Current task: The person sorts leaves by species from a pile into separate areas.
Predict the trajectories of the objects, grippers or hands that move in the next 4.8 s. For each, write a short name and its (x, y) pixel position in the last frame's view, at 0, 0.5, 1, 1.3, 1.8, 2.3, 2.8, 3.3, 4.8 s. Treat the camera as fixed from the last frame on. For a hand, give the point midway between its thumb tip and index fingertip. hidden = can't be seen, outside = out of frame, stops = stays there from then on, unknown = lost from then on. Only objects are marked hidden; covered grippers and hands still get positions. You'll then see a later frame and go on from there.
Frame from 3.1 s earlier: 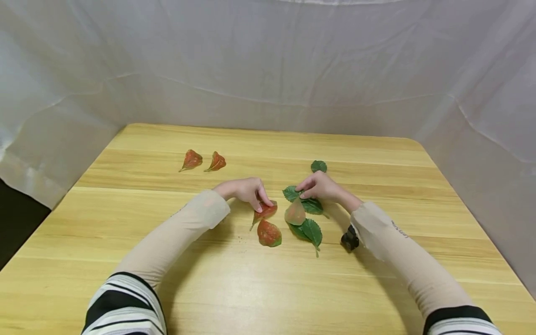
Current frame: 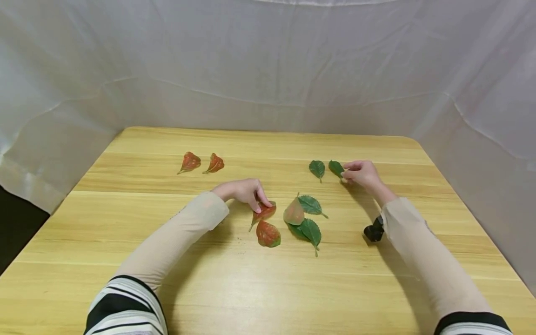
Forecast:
red leaf: (265, 211) (265, 211) (265, 211) (265, 211) (265, 211) (263, 212) (263, 210) (261, 215) (251, 200)
left hand: (267, 209) (269, 210) (267, 209) (267, 209) (267, 209) (266, 207) (271, 201) (271, 210) (244, 202)
right hand: (344, 171) (331, 178) (321, 192) (317, 200) (315, 205) stops

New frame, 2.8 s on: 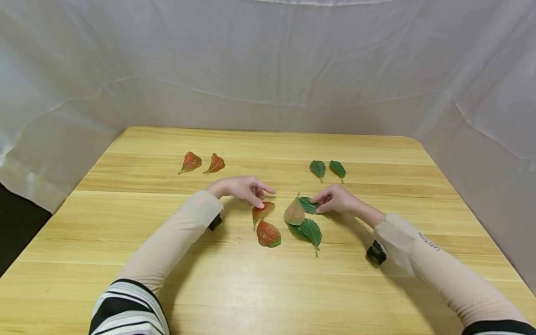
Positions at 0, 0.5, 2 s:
red leaf: (263, 210) (261, 215) (251, 200)
left hand: (271, 201) (272, 210) (244, 202)

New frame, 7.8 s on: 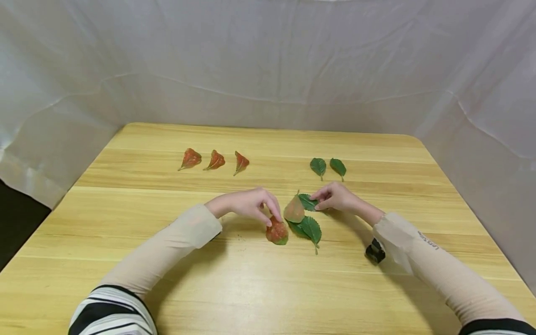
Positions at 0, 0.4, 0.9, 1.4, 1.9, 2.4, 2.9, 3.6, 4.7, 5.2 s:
green leaf: (309, 202) (309, 202) (309, 202) (309, 202) (310, 202) (311, 201) (316, 197) (339, 172) (362, 169) (362, 168)
right hand: (315, 203) (314, 204) (315, 204) (316, 203) (314, 204) (316, 201) (322, 196) (347, 176) (369, 168) (369, 167)

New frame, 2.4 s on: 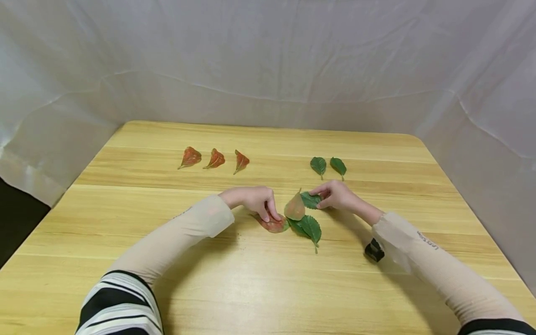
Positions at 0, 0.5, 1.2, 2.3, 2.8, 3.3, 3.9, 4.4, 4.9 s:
green leaf: (311, 200) (316, 196) (339, 171) (362, 168) stops
right hand: (316, 200) (322, 195) (347, 175) (369, 167) (369, 166) (372, 164) (356, 166) (339, 182) (319, 210)

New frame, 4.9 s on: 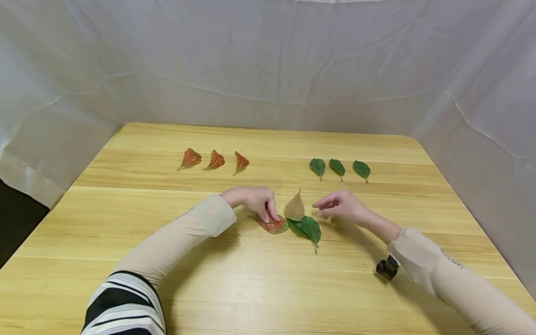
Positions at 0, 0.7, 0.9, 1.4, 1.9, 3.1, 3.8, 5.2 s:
broad red leaf: (275, 224) (274, 224) (274, 224) (272, 223) (268, 203) (269, 168) (268, 167) hidden
left hand: (275, 222) (275, 222) (275, 222) (275, 219) (272, 202) (272, 166) (272, 166) (285, 172)
right hand: (319, 210) (313, 225) stops

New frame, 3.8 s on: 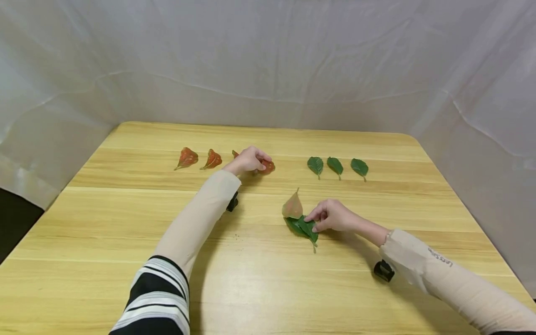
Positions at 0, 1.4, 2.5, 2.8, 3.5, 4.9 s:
large green leaf: (308, 229) (308, 229) (308, 229) (309, 228) (313, 227) (325, 197)
left hand: (270, 165) (283, 171) (292, 208) stops
right hand: (311, 226) (311, 225) (310, 225) (310, 226) (313, 224) (329, 196)

